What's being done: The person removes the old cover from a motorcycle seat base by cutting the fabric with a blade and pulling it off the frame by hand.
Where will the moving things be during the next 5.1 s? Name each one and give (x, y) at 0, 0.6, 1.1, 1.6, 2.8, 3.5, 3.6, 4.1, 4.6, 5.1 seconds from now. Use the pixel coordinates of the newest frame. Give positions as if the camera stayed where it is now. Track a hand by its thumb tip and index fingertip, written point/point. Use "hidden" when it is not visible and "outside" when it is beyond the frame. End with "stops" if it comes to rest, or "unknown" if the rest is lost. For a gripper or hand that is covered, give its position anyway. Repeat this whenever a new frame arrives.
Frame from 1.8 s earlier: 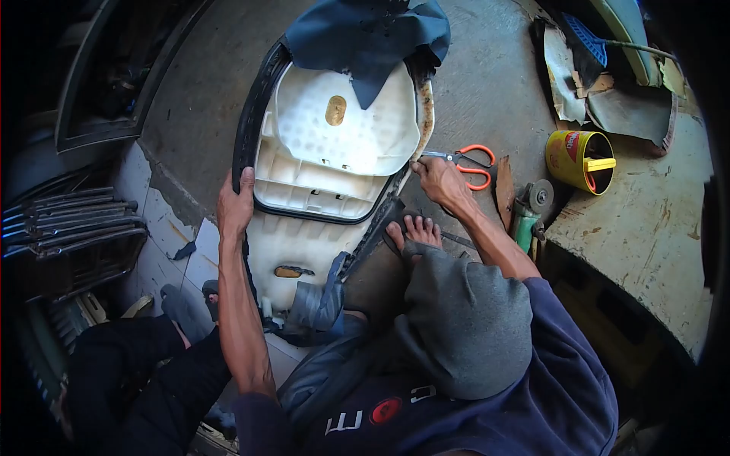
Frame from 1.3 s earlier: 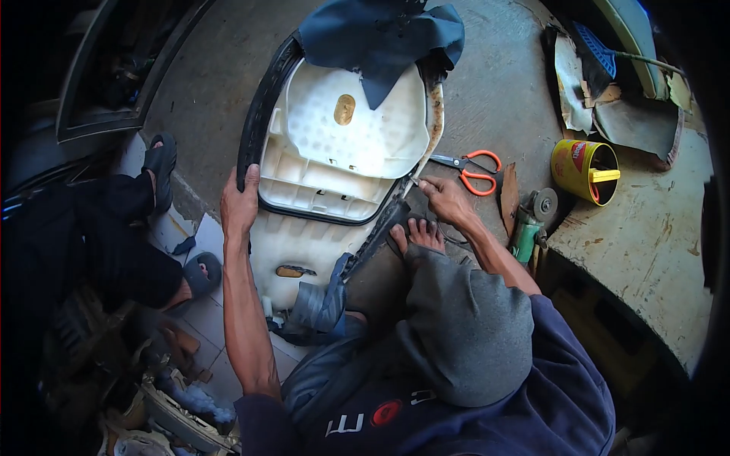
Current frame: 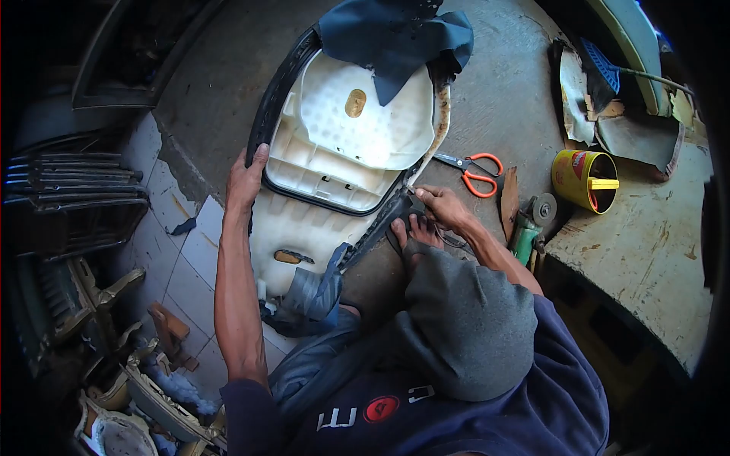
small metal blade tool: (414, 192) (408, 195) (409, 192) (404, 193) (399, 206) (388, 217) (389, 217) (392, 217) (394, 216) (385, 210)
left hand: (265, 141)/(260, 145) (265, 147)/(259, 154) (264, 136)/(260, 143) (267, 144)/(262, 151) (268, 147)/(256, 150) (263, 144)/(260, 148) (265, 147)/(259, 150) (269, 157)/(262, 156) (264, 147)/(261, 150) (258, 146)/(253, 151)
right hand: (420, 197)/(412, 192) (417, 212)/(415, 202) (418, 207)/(419, 197) (413, 204)/(413, 193) (402, 214)/(407, 211) (393, 221)/(393, 224) (393, 215)/(393, 220) (394, 222)/(399, 221) (394, 222)/(399, 223) (386, 212)/(398, 229)

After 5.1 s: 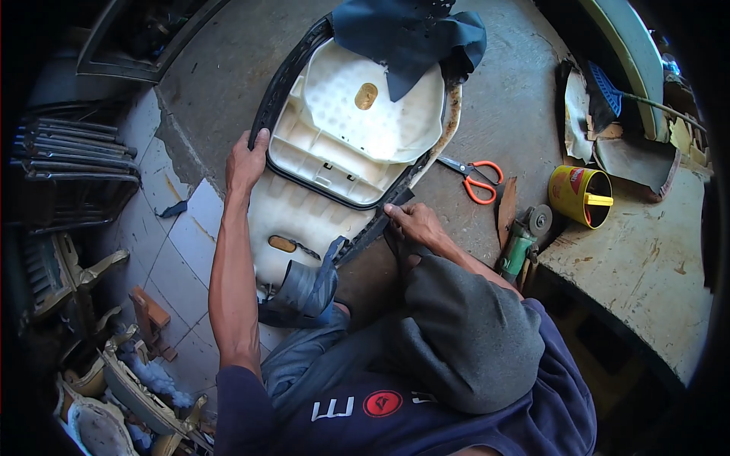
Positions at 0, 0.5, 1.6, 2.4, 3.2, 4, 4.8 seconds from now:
white motorcycle seat base: (340, 171) (369, 118) (380, 137) (380, 137) (380, 137) (394, 140) (414, 152)
small metal blade tool: (387, 207) (427, 144) (471, 172) (471, 150) (470, 130) (497, 171) (444, 134)
long dark strip of seat cover: (370, 229) (370, 229) (396, 184) (154, 213) (182, 179) stops
large dark blue piece of seat cover: (306, 292) (306, 292) (306, 292) (306, 292) (357, 283) (347, 301) (271, 376)
small dark scrap of seat cover: hidden hidden hidden (465, 129) (470, 122) (494, 152) hidden
left hand: (265, 128)/(257, 134) (293, 89)/(281, 96) (392, 192)/(394, 216) (146, 242)/(137, 233) (368, 298)/(392, 264) (327, 303)/(341, 298) (218, 382)/(207, 391)
right hand: (388, 209)/(398, 228) (427, 141)/(441, 155) (448, 184)/(456, 178) (470, 151)/(469, 162) (473, 132)/(476, 167) (487, 175)/(492, 186) (430, 132)/(435, 127)

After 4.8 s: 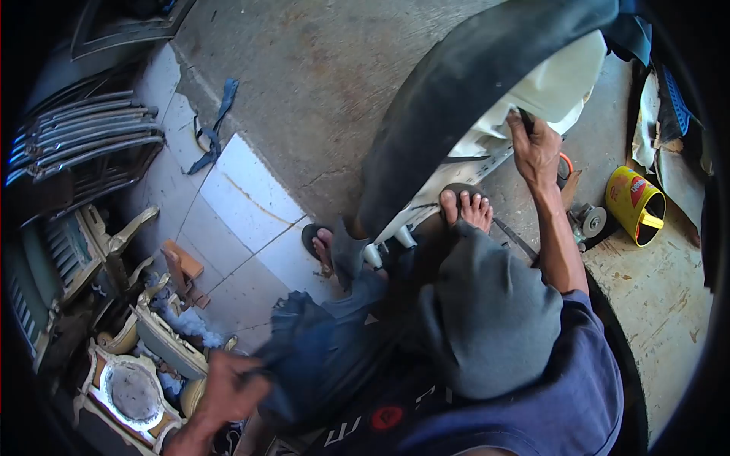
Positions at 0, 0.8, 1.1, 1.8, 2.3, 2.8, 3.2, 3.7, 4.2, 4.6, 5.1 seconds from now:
white motorcycle seat base: (479, 120) (455, 105) (430, 75) (424, 84) (423, 86) stops
small metal blade tool: (524, 119) (517, 167) (523, 140) (501, 147) (497, 143) (497, 157) (497, 159) (494, 154) (492, 154) (491, 163) (485, 160)
large dark blue piece of seat cover: (308, 348) (214, 75) stops
left hand: (262, 380)/(250, 385) (422, 162)/(376, 93) (375, 115)/(365, 89) (357, 125)/(342, 101) (360, 130)/(345, 107) (364, 119)/(344, 97) (361, 128)/(344, 107) (360, 127)/(344, 107) (357, 122)/(342, 101) (357, 132)/(343, 110) (360, 127)/(345, 102)
right hand: (508, 114)/(513, 107) (509, 172)/(501, 168) (526, 148)/(519, 147) (510, 156)/(500, 154) (508, 150)/(503, 147) (506, 159)/(501, 151) (511, 176)/(505, 163) (502, 169)/(497, 161) (495, 158)/(494, 157) (498, 171)/(495, 163) (493, 165)/(485, 162)

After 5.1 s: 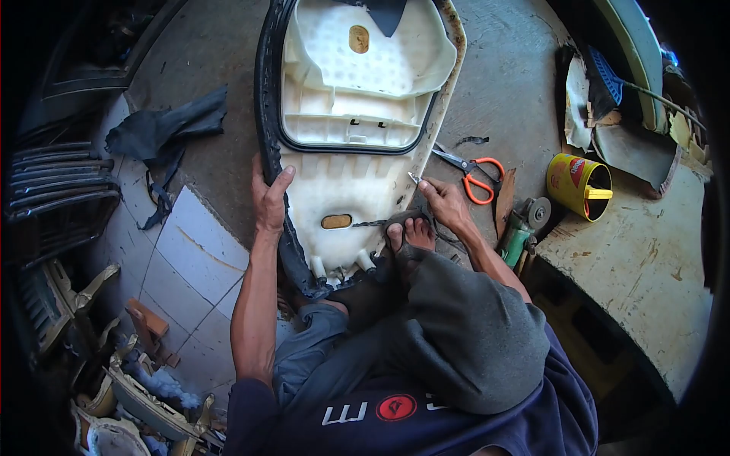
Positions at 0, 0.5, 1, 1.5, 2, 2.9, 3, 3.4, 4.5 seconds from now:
white motorcycle seat base: (351, 124) (350, 125) (350, 126) (349, 126) (349, 125) (349, 119) (348, 99) (345, 89) (342, 90)
small metal blade tool: (415, 179) (416, 190) (415, 189) (411, 200) (409, 205) (403, 197) (407, 179) (435, 90) (426, 105)
left hand: (291, 166)/(277, 145) (291, 167)/(278, 145) (293, 172)/(282, 151) (292, 167)/(280, 146) (291, 169)/(278, 148) (284, 157)/(279, 144) (283, 141)/(278, 127) (286, 132)/(272, 114) (281, 135)/(266, 118)
right hand: (423, 182)/(417, 182) (425, 195)/(423, 190) (422, 200)/(422, 194) (422, 208)/(424, 204) (419, 215)/(424, 211) (410, 204)/(410, 208) (413, 185)/(413, 183) (447, 97)/(445, 94) (436, 108)/(432, 102)

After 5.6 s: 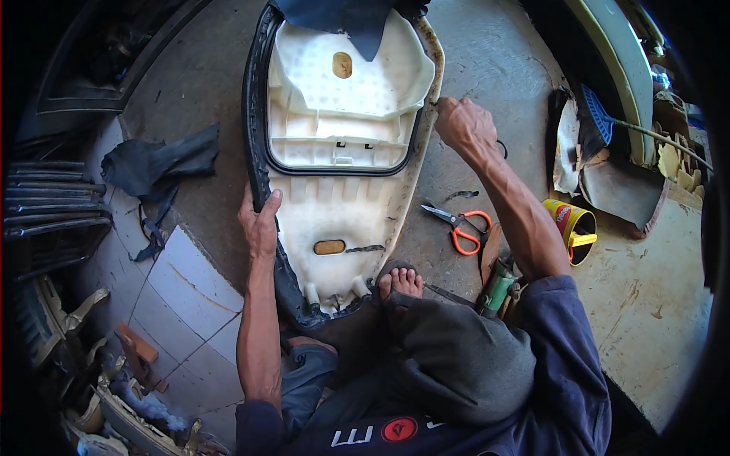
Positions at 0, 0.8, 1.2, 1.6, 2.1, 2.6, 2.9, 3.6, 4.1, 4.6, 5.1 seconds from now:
white motorcycle seat base: (339, 146) (343, 117) (338, 117) stops
small metal blade tool: (435, 105) (411, 211) (411, 201) (410, 200) (408, 212) (402, 223) (404, 227) (407, 214) (399, 231) (398, 230) (394, 240)
left hand: (278, 192)/(266, 178) (282, 150)/(259, 125) (282, 162)/(256, 137) (285, 163)/(261, 140) (282, 168)/(259, 148) (282, 162)/(260, 143) (281, 156)/(259, 137) (279, 160)/(258, 144) (280, 166)/(257, 149) (279, 162)/(260, 147) (278, 160)/(266, 147)
right hand: (444, 112)/(444, 107) (418, 219)/(417, 209) (423, 215)/(423, 208) (414, 213)/(415, 206) (420, 228)/(419, 218) (411, 235)/(416, 232) (412, 230)/(415, 222) (418, 217)/(416, 221) (406, 237)/(405, 234) (411, 244)/(408, 236) (401, 247)/(403, 246)

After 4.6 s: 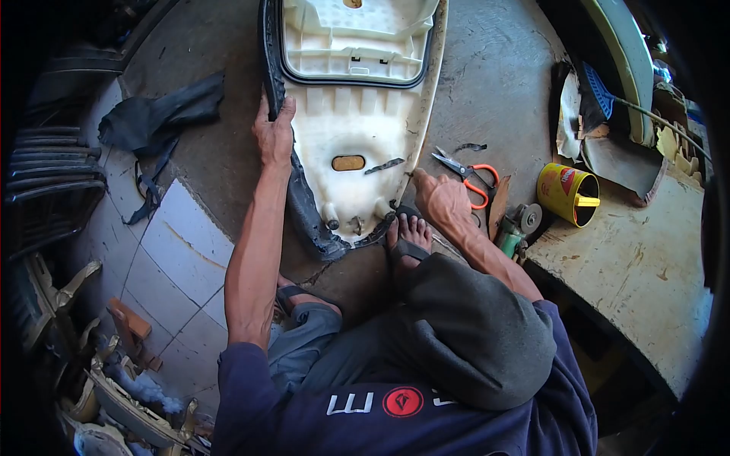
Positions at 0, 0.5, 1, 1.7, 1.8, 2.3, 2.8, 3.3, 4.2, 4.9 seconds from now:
white motorcycle seat base: (352, 63) (352, 63) (350, 64) (350, 63) (350, 64) (348, 63) (318, 66) (289, 78) stops
small metal blade tool: (411, 174) (406, 184) (402, 192) (401, 193) (402, 195) (399, 204) (408, 197) (464, 159) (439, 146) (440, 157)
left hand: (294, 97)/(273, 87) (292, 96)/(278, 88) (291, 104)/(275, 94) (290, 98)/(272, 86) (289, 101)/(274, 89) (290, 97)/(277, 83) (268, 114)/(261, 102) (276, 132)/(255, 135) (274, 134)/(247, 149) (272, 137)/(247, 153)
right hand: (424, 187)/(421, 181) (414, 191)/(415, 192) (412, 201)/(414, 203) (406, 203)/(410, 205) (409, 201)/(408, 201) (411, 204)/(412, 203) (415, 199)/(409, 194) (473, 165)/(473, 158) (449, 155)/(445, 153) (451, 164)/(442, 161)

